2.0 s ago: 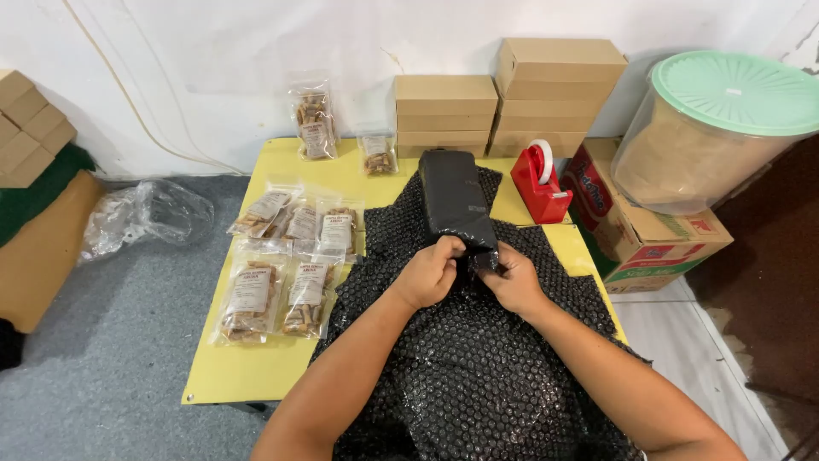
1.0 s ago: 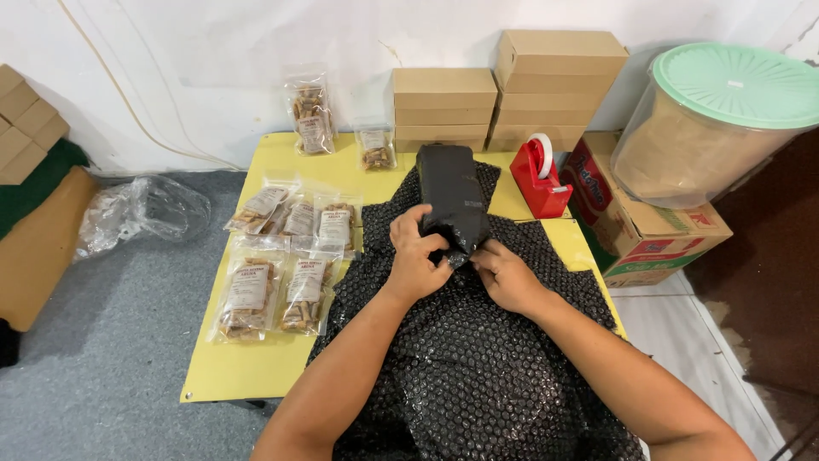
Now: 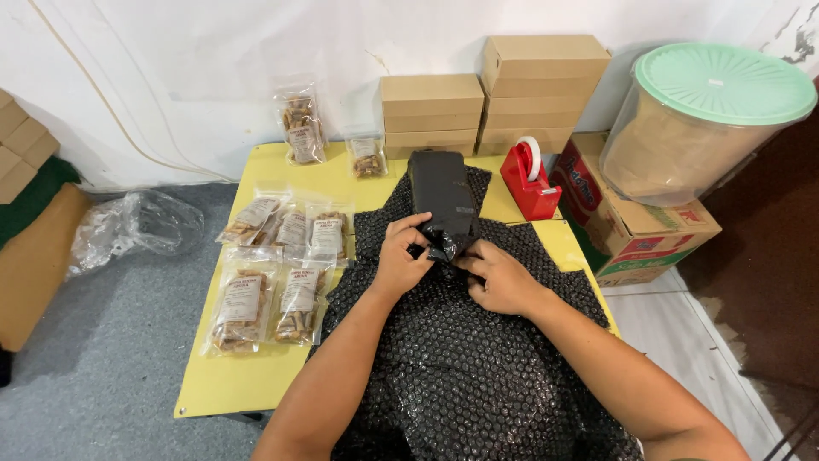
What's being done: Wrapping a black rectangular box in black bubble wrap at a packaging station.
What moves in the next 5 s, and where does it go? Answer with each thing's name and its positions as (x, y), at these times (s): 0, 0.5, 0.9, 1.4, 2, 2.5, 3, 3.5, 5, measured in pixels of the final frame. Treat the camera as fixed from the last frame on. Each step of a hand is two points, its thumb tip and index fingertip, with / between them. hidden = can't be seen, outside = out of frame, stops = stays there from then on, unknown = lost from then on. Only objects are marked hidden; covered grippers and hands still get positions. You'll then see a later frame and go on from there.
left hand: (433, 247)/(426, 253) (435, 245)/(430, 249) (433, 248)/(430, 250) (450, 261)/(430, 238) (439, 256)/(436, 222) (430, 256)/(449, 230) (435, 250)/(450, 229) (431, 244)/(444, 227) (449, 237)/(446, 233)
right hand: (471, 279)/(457, 263) (460, 258)/(466, 263) (465, 250)/(480, 245) (464, 253)/(475, 207) (458, 246)/(445, 232) (468, 259)/(455, 261) (464, 244)/(460, 230) (459, 242)/(455, 229) (460, 262)/(451, 240)

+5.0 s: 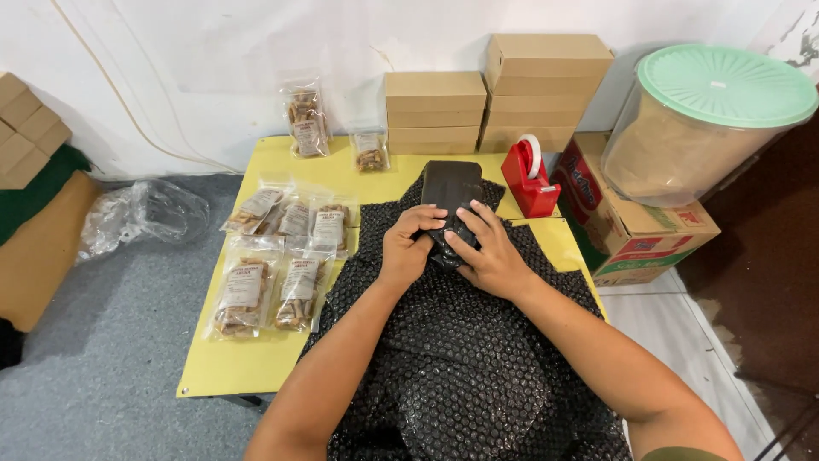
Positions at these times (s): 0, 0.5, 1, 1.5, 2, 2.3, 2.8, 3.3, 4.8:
black wrapped rectangular box: (450, 205) (458, 204) (487, 172) (467, 228) (450, 222) (447, 219) stops
left hand: (445, 231)/(442, 227) (447, 249)/(449, 199) (423, 229)/(394, 186) (455, 252)/(480, 213) (449, 253)/(464, 251) (446, 252)/(458, 251) (449, 252)/(454, 246) (449, 250)/(459, 247) (447, 256)/(456, 257)
right hand: (455, 256)/(446, 233) (466, 239)/(471, 207) (504, 194)/(551, 171) (463, 258)/(477, 232) (463, 267)/(461, 255) (459, 264)/(458, 255) (456, 273)/(483, 264) (465, 259)/(483, 264) (460, 267)/(480, 211)

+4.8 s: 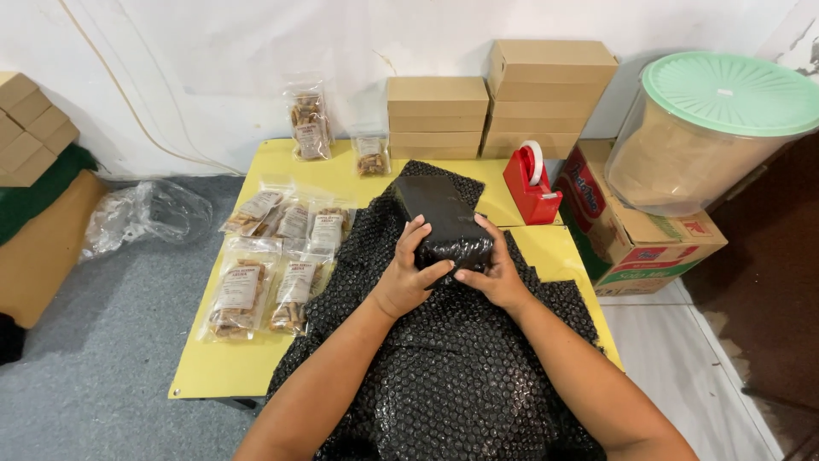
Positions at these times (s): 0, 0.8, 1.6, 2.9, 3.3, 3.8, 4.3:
black wrapped rectangular box: (442, 222) (456, 201) (456, 199) (438, 211) stops
left hand: (444, 262)/(453, 264) (454, 279)/(419, 210) (451, 267)/(413, 207) (442, 262)/(422, 222) (442, 258)/(419, 223) (445, 263)/(419, 226) (446, 262)/(405, 202)
right hand: (458, 274)/(478, 217) (453, 265)/(472, 240) (458, 260)/(484, 236) (453, 268)/(472, 223) stops

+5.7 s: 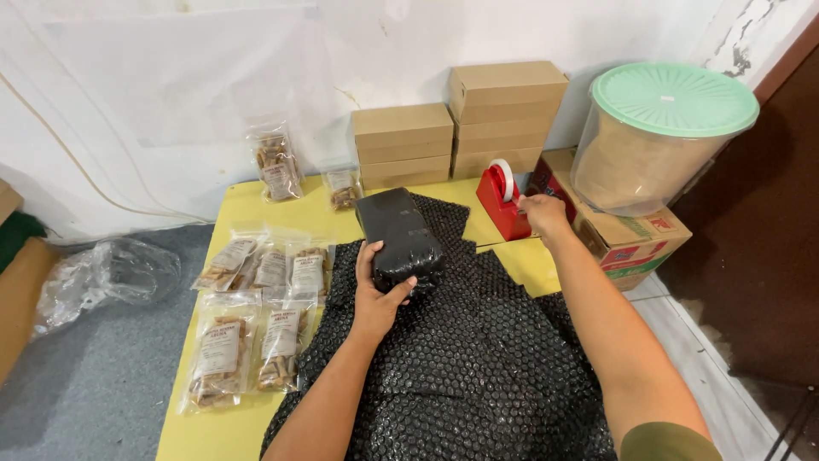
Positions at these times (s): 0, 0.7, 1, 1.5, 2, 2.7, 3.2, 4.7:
black wrapped rectangular box: (399, 236) (397, 239) (398, 239) (395, 236) (391, 237) (388, 237) (387, 235) (378, 236)
strip of clear tape: hidden (523, 211) (530, 218) (530, 227) (490, 245) (416, 279) stops
left hand: (414, 279)/(385, 244) (412, 277)/(382, 244) (412, 276)/(381, 243) (404, 272)/(374, 243) (403, 274)/(369, 243) (401, 272)/(369, 242) (397, 268)/(363, 239) (403, 271)/(359, 248)
right hand: (515, 199)/(519, 204) (526, 210)/(532, 215) (533, 224)/(542, 227) (531, 237)/(532, 240) (529, 242)/(530, 245) (416, 292)/(419, 292) (414, 294)/(417, 296) (410, 287)/(413, 298)

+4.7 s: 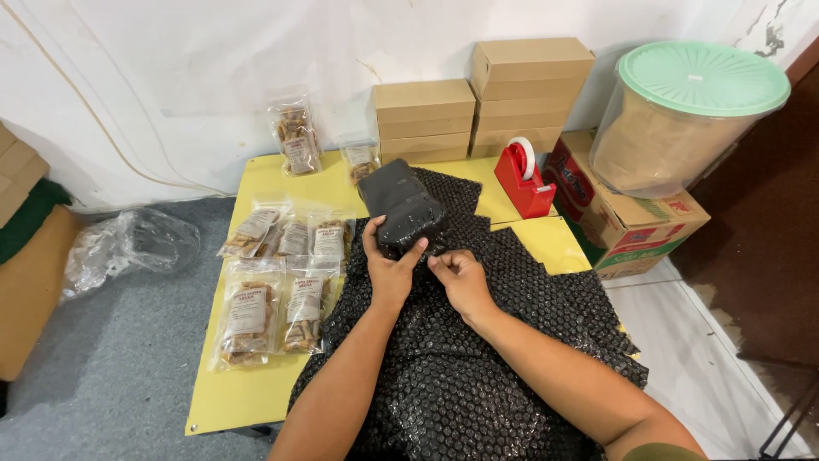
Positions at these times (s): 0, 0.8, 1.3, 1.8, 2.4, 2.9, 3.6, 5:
black wrapped rectangular box: (403, 207) (410, 209) (428, 220) (416, 214) (424, 217) (425, 216) (428, 214) (455, 210)
left hand: (427, 242)/(384, 219) (426, 240)/(386, 219) (429, 248)/(395, 221) (425, 241)/(392, 217) (439, 251)/(409, 224) (450, 265)/(417, 216) (445, 264)/(420, 219) (426, 252)/(407, 231)
right hand: (432, 259)/(433, 270) (433, 260)/(440, 267) (431, 255)/(436, 263) (461, 260)/(467, 233) (443, 253)/(457, 228) (476, 231)/(465, 239) (487, 230)/(456, 233) (483, 215)/(515, 215)

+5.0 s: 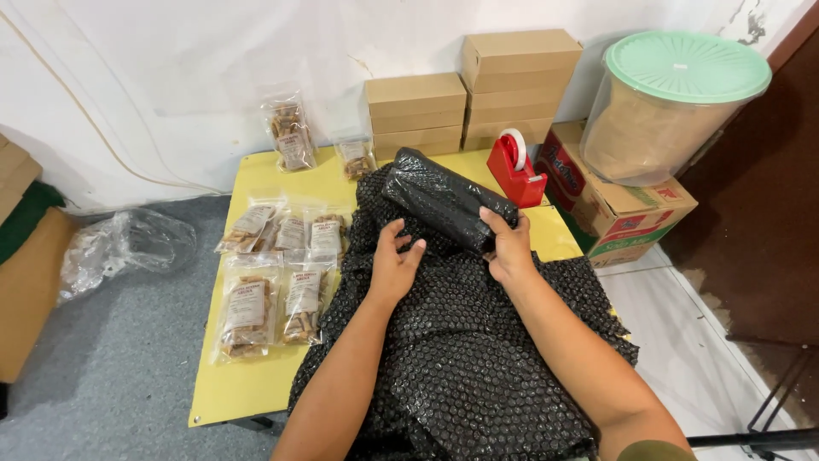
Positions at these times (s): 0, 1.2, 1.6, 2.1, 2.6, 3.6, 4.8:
black wrapped rectangular box: (449, 200) (455, 217) (449, 216) (457, 220) (444, 219) (436, 222) (427, 228)
left hand: (421, 242)/(402, 222) (374, 222)/(382, 204) (379, 224)/(363, 200) (421, 240)/(373, 203) (365, 219)/(365, 206) (380, 216)/(367, 216) (352, 216)/(357, 224)
right hand: (477, 204)/(507, 203) (517, 201)/(506, 193) (527, 207)/(521, 174) (515, 213)/(526, 174) (527, 203)/(505, 182) (475, 253)/(499, 190) (487, 238)/(485, 198)

